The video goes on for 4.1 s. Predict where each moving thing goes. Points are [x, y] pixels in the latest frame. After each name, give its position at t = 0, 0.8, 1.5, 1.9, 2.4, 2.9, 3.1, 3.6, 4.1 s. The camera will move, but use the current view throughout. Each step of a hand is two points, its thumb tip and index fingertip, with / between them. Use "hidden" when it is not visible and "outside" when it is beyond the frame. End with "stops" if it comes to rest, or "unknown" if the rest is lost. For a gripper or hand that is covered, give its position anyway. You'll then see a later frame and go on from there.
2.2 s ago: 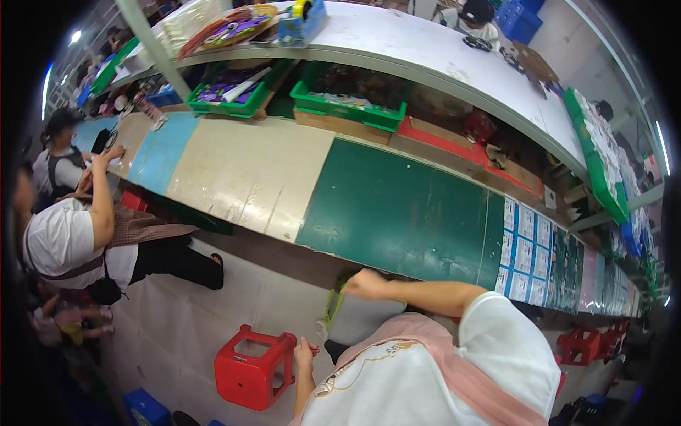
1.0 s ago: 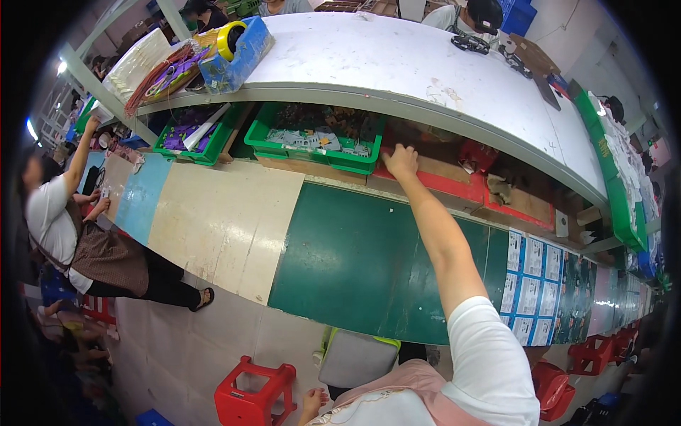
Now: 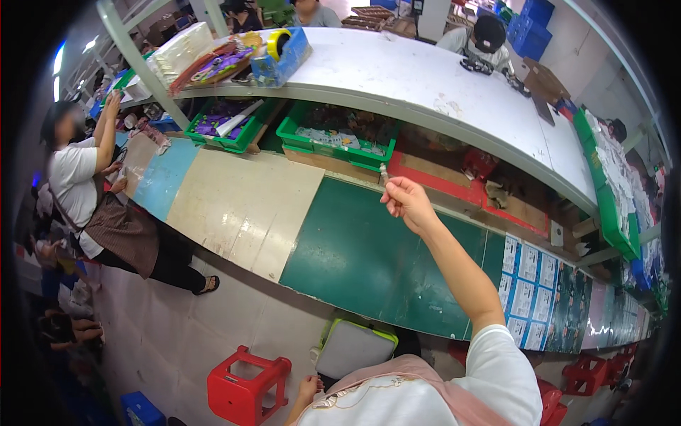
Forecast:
left hand: [316, 377]/[319, 378] [312, 378]/[320, 382] [258, 386]/[267, 392] outside [422, 412]/[425, 396] outside outside unknown
right hand: [388, 185]/[385, 187] [354, 364]/[350, 355] [357, 360]/[355, 359] [409, 394]/[410, 392] [428, 401]/[426, 399] outside outside outside outside

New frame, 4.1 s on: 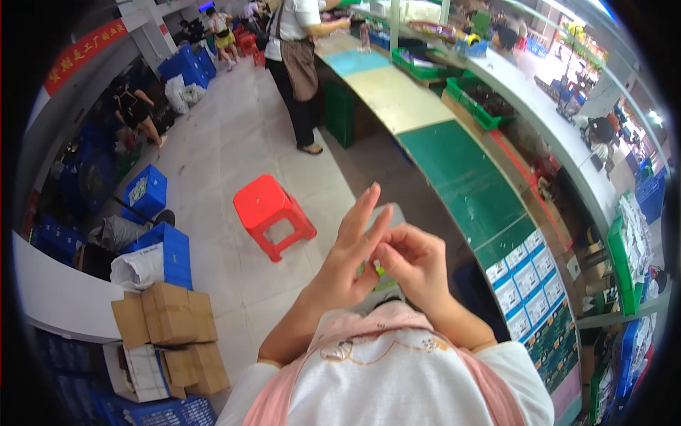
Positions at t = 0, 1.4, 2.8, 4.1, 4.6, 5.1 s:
left hand: [371, 260]/[393, 207] [353, 314]/[375, 212] [295, 270]/[261, 209] [305, 259]/[296, 221] [302, 252]/[311, 223] [310, 258]/[312, 225]
right hand: [379, 249]/[375, 242] [367, 267]/[363, 261] [292, 283]/[289, 266] [296, 279]/[297, 271] [302, 270]/[300, 267] [307, 271]/[305, 269]

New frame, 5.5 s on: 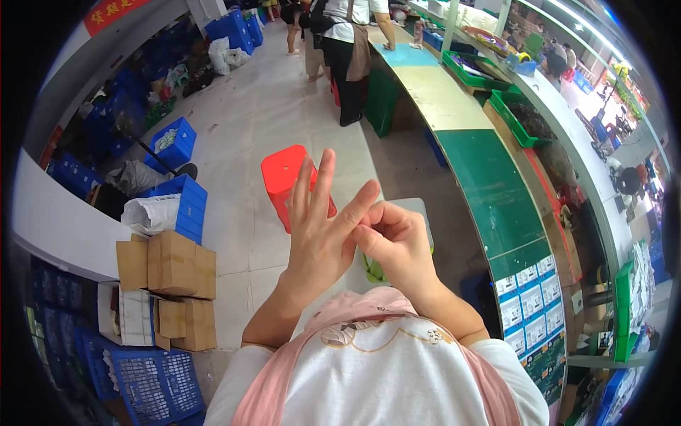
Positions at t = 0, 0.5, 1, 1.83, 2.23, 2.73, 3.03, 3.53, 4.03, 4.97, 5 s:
left hand: [357, 215]/[382, 182] [378, 230]/[391, 175] [381, 236]/[374, 168] [370, 215]/[397, 189] [364, 214]/[394, 189] [355, 216]/[388, 192] [362, 229]/[388, 189] [378, 253]/[388, 185] [380, 246]/[390, 186] [370, 241]/[396, 191] [370, 242]/[396, 192]
right hand: [358, 231]/[355, 229] [372, 233]/[370, 231] [364, 232]/[361, 228] [369, 226]/[368, 228] [366, 225]/[369, 227] [361, 230]/[360, 226] [363, 233]/[363, 234] [371, 236]/[369, 237] [369, 240]/[361, 236] stops

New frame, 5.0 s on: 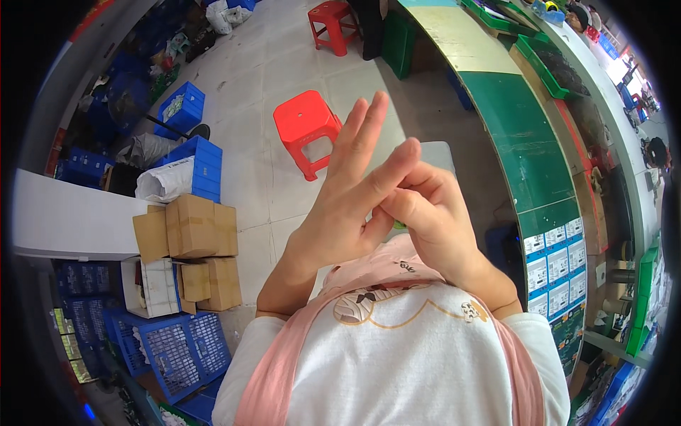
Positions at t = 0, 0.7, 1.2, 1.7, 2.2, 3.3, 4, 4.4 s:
left hand: [388, 194]/[419, 132] [397, 232]/[374, 109] [381, 211]/[378, 115] [382, 199]/[373, 115] [388, 196]/[376, 115] [388, 198]/[386, 117] [386, 196]/[381, 120] [391, 195]/[388, 120]
right hand: [385, 190]/[374, 189] [380, 200]/[387, 177] [387, 188]/[395, 174] [385, 177]/[394, 171] [389, 174]/[396, 169] [397, 175]/[403, 168] [399, 179]/[403, 170] [405, 187]/[408, 177]

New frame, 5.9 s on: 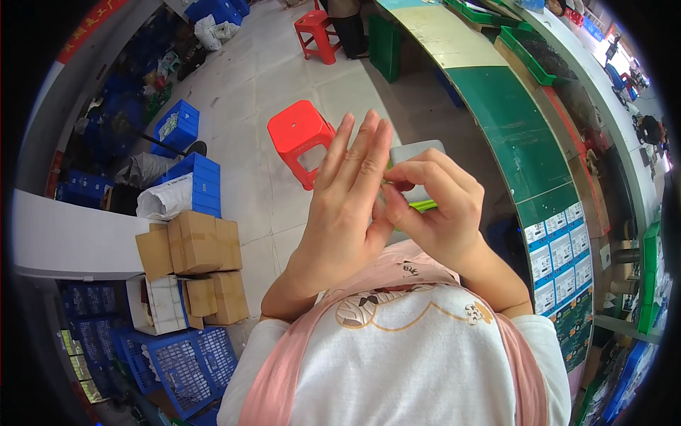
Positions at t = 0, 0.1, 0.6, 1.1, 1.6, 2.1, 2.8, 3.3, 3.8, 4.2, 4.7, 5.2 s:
left hand: [380, 200]/[387, 124] [376, 198]/[386, 126] [368, 195]/[375, 141] [363, 195]/[363, 145] [363, 191]/[365, 143] [397, 169]/[395, 132] [424, 126]/[417, 92] [364, 200]/[363, 215] [439, 162]/[439, 163] [483, 163]/[480, 170] [482, 174]/[481, 174] [476, 176]/[476, 174]
right hand: [390, 190]/[394, 176] [390, 187]/[394, 175] [373, 186]/[378, 176] [366, 181]/[368, 175] [369, 176]/[371, 173] [400, 157]/[401, 156] [427, 113]/[425, 111] [437, 254]/[437, 259] [476, 240]/[478, 244] [551, 197]/[556, 200] [560, 172]/[562, 183] [556, 177]/[561, 182]

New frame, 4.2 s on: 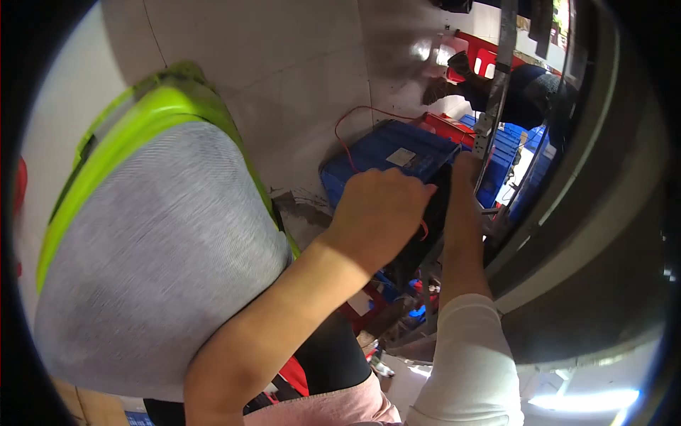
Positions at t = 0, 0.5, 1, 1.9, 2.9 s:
white charger with orange cable: hidden [478, 125] [472, 122] [379, 123] [418, 154]
left hand: [424, 183]/[398, 194] [398, 204]/[392, 200] [379, 212]/[377, 201] [377, 150]/[358, 106] [437, 169]/[410, 138]
right hand: [454, 146]/[460, 152] [483, 115]/[477, 128] [471, 113]/[472, 120] [387, 129]/[395, 124] [532, 194]/[522, 192]

